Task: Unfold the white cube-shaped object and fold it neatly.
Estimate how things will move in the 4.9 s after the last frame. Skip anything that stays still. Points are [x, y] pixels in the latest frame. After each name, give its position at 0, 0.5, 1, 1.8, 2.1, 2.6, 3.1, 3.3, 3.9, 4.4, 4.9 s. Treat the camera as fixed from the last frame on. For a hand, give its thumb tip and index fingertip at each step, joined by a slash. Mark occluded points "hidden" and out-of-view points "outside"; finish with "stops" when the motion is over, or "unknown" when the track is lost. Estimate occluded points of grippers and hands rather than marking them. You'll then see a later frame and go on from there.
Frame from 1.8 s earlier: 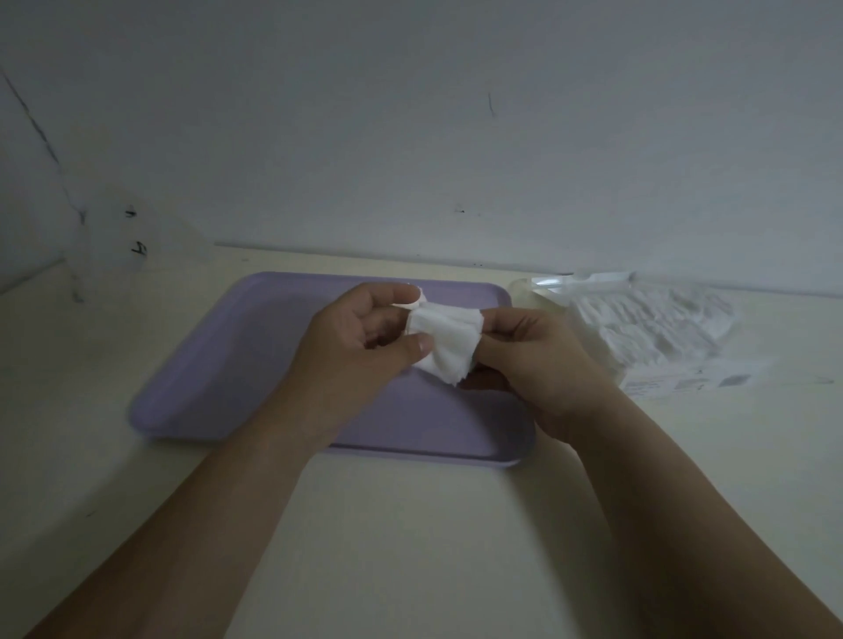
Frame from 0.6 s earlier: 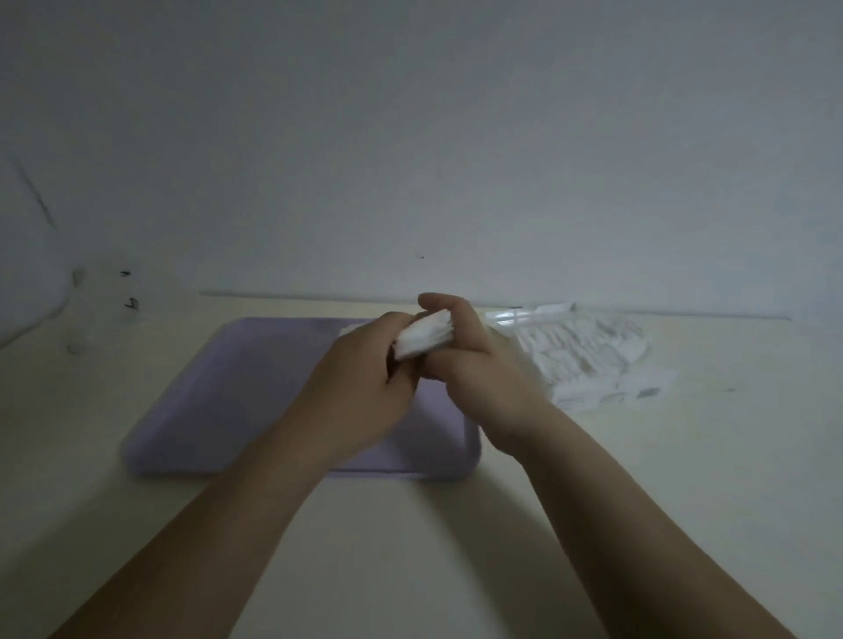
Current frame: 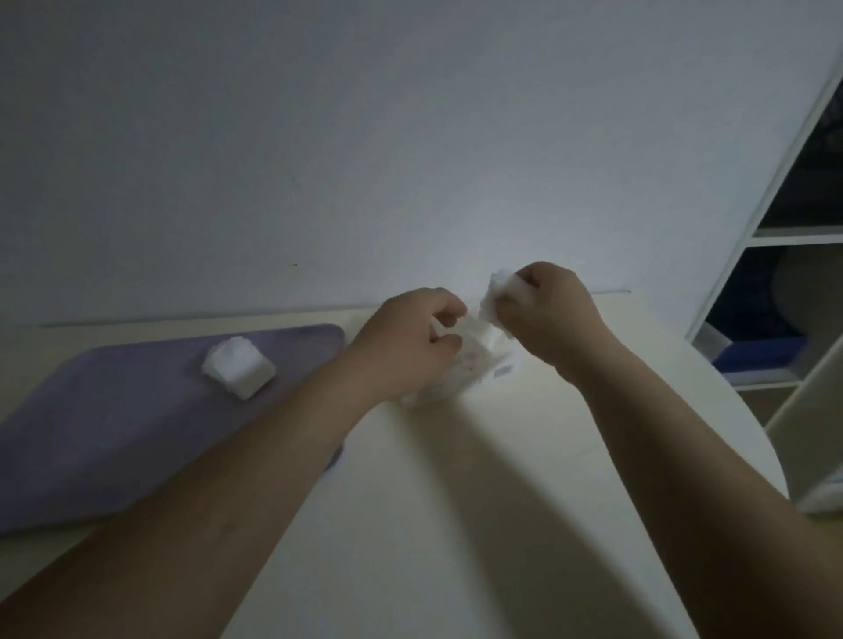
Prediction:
stack of white cotton pads: [502, 295] [480, 333] hidden hidden hidden hidden hidden hidden hidden hidden hidden
stack of white cotton pads: [238, 366] [238, 366] [238, 366] [216, 357] [230, 374] [246, 390] [263, 372] [253, 374] [259, 403] [247, 396] [278, 372]
left hand: [457, 337]/[467, 313] [456, 358]/[480, 351] [462, 356]/[471, 353] [242, 376]/[223, 366] [232, 392]/[247, 357] [231, 386]/[211, 334] [249, 391]/[235, 385] [248, 393]/[243, 376] [256, 418]/[249, 403] [244, 394]/[243, 393] [254, 377]/[234, 369]
right hand: [506, 290]/[508, 304] [507, 329]/[484, 328] [446, 334]/[476, 338] [248, 383]/[267, 347] [238, 379]/[243, 369] [251, 397]/[259, 373] [277, 395]/[269, 364] [266, 403]/[254, 367] [294, 381]/[269, 354] [248, 414]/[249, 366] [288, 368]/[282, 352]

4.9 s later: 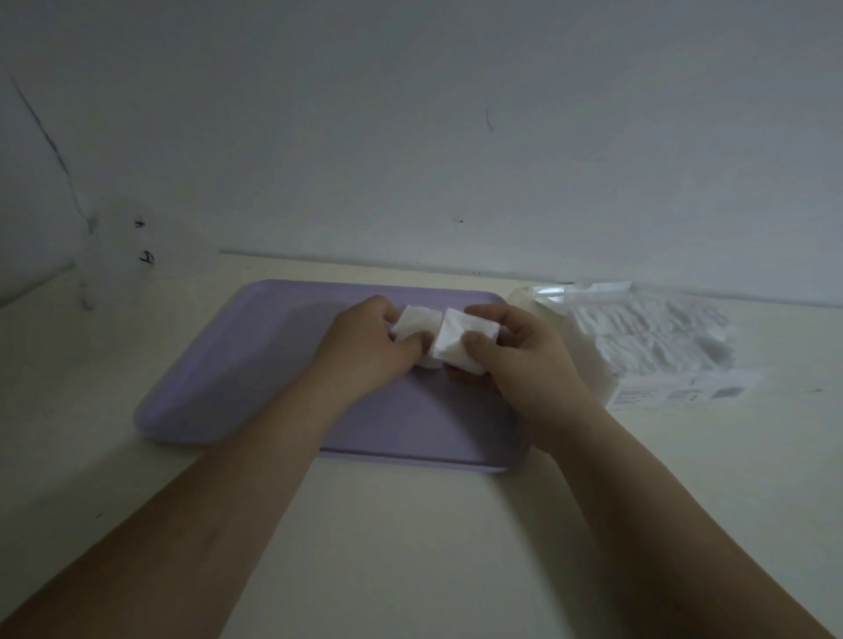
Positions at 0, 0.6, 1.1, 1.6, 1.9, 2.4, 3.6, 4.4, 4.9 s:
stack of white cotton pads: [464, 340] [486, 326] [434, 345] [427, 344] [428, 345] [433, 352] [435, 348] [429, 341] [438, 343]
left hand: [424, 339]/[402, 326] [417, 343]/[421, 329] [421, 349]/[419, 325] [413, 340]/[411, 326] [410, 334]/[417, 319] [420, 348]/[415, 333] [404, 332]/[391, 330] [405, 328]/[401, 309] [418, 339]/[413, 325]
right hand: [468, 336]/[466, 319] [490, 330]/[498, 301] [460, 352]/[454, 332] [455, 344]/[451, 314] [454, 345]/[451, 324] [461, 350]/[451, 325] [467, 335]/[456, 327] [465, 340]/[464, 317] [459, 337]/[455, 325]

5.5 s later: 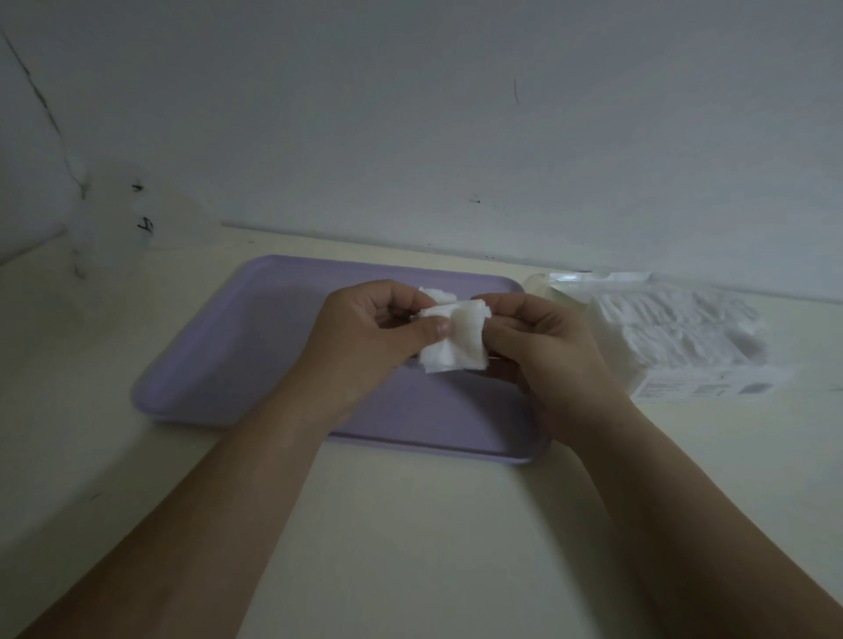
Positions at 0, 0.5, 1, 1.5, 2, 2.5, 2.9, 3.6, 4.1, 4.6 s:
stack of white cotton pads: [456, 335] [477, 315] [475, 314] [482, 318] [476, 326] [480, 309] [491, 311] [489, 311] [475, 317] [475, 314]
left hand: [439, 328]/[432, 317] [417, 322]/[428, 334] [441, 333]/[453, 340] [444, 342]/[449, 351] [448, 333]/[449, 347] [447, 324]/[457, 331] [450, 326]/[452, 338] [413, 306]/[429, 280] [453, 320]/[459, 307] [453, 319]/[456, 301]
right hand: [481, 331]/[469, 314] [489, 311]/[480, 301] [481, 307]/[469, 288] [490, 310]/[490, 298] [493, 315]/[484, 306] [465, 345]/[469, 309] [490, 308]/[485, 299] [502, 300]/[487, 295] [468, 326]/[479, 281] [478, 322]/[474, 289]

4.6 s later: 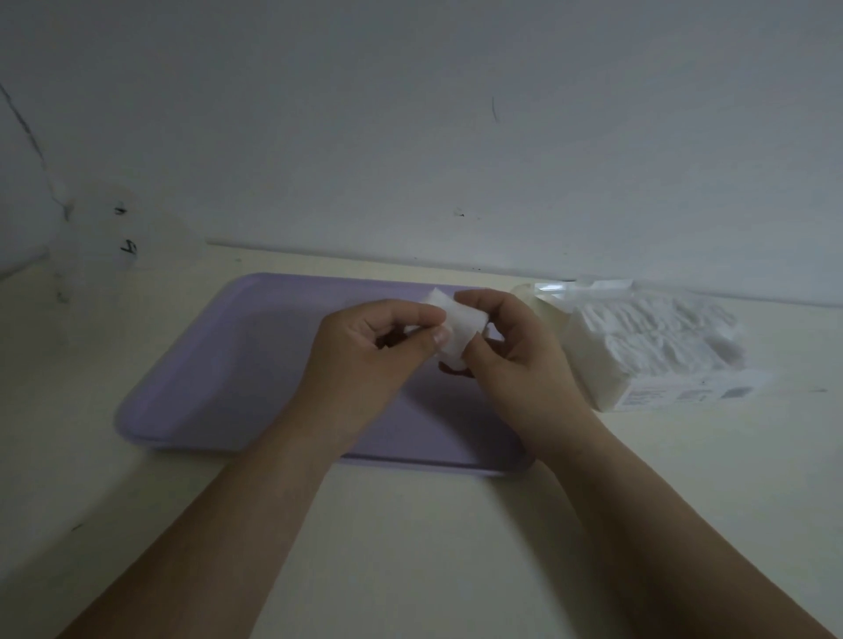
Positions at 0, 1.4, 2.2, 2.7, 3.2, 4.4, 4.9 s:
stack of white cotton pads: [460, 328] [432, 355] [437, 351] [500, 318] [482, 326] [445, 351] [438, 356]
left hand: [438, 334]/[440, 317] [442, 395]/[423, 323] [418, 364]/[431, 344] [439, 317]/[405, 332] [425, 336]/[422, 304] [436, 352]/[434, 334] [432, 365]/[417, 353]
right hand: [463, 336]/[458, 303] [466, 386]/[448, 299] [444, 372]/[449, 316] [501, 327]/[522, 292] [482, 326]/[504, 294] [459, 337]/[460, 326] [463, 383]/[446, 325]

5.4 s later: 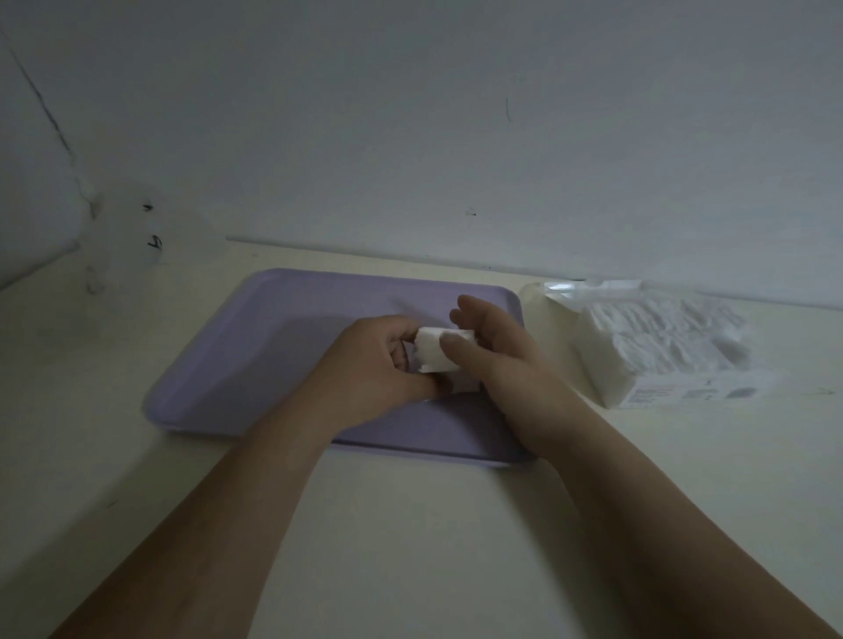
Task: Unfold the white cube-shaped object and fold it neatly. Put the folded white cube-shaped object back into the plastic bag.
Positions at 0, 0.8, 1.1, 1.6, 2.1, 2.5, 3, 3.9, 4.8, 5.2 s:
stack of white cotton pads: [444, 353] [438, 338] [478, 302] [815, 291] [785, 317] [764, 329] hidden hidden hidden hidden
clear plastic cotton pad box with lid: [663, 348] [663, 348] [663, 348] [663, 348] [663, 348] [663, 348] [663, 348] [644, 352] [634, 336] [644, 330]
left hand: [455, 383]/[443, 360] [444, 362]/[440, 345] [474, 327]/[486, 306] [736, 320]/[761, 301] [739, 368]/[748, 364] [728, 363]/[740, 356] [723, 367]/[738, 366] [615, 308]/[616, 291] [615, 350]/[628, 315] [503, 356]/[514, 322]
right hand: [441, 349]/[454, 303] [437, 358]/[439, 298] [494, 335]/[481, 283] [825, 295]/[817, 312] [775, 338]/[786, 336] [735, 340]/[767, 355] [744, 333]/[777, 342] [720, 344]/[720, 358] [746, 364]/[725, 342] [524, 337]/[507, 322]

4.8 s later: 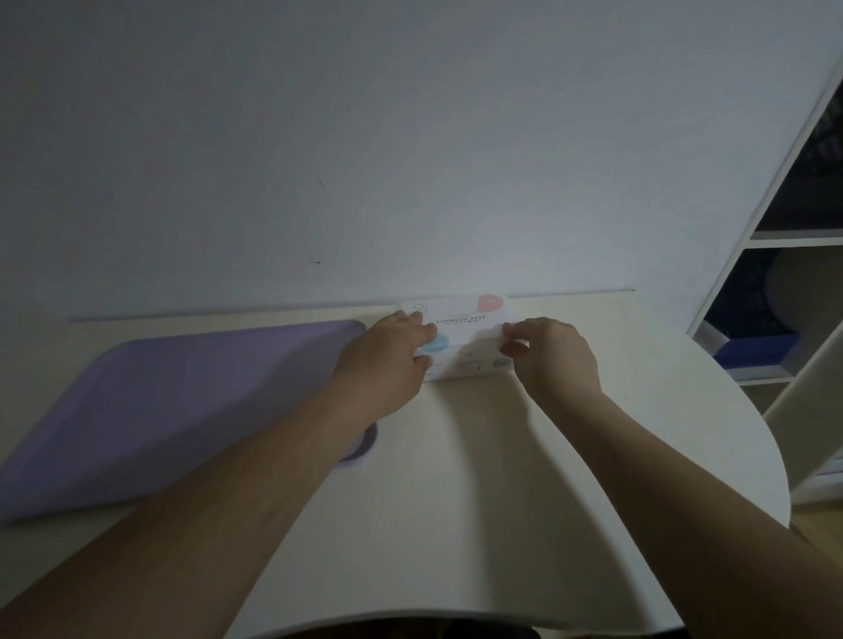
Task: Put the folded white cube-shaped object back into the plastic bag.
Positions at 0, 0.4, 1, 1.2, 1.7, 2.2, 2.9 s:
clear plastic bag with black markings: outside outside outside outside [211, 253] [616, 388] outside
left hand: [425, 352]/[433, 323] [334, 375]/[344, 346] [49, 406]/[39, 355] [27, 404]/[4, 365] [217, 268]/[218, 246] [650, 292]/[638, 313] outside
right hand: [516, 343]/[505, 330] [344, 356]/[333, 347] [169, 432]/[194, 390] [172, 426]/[193, 388] [167, 354]/[227, 243] [675, 271]/[656, 268] outside

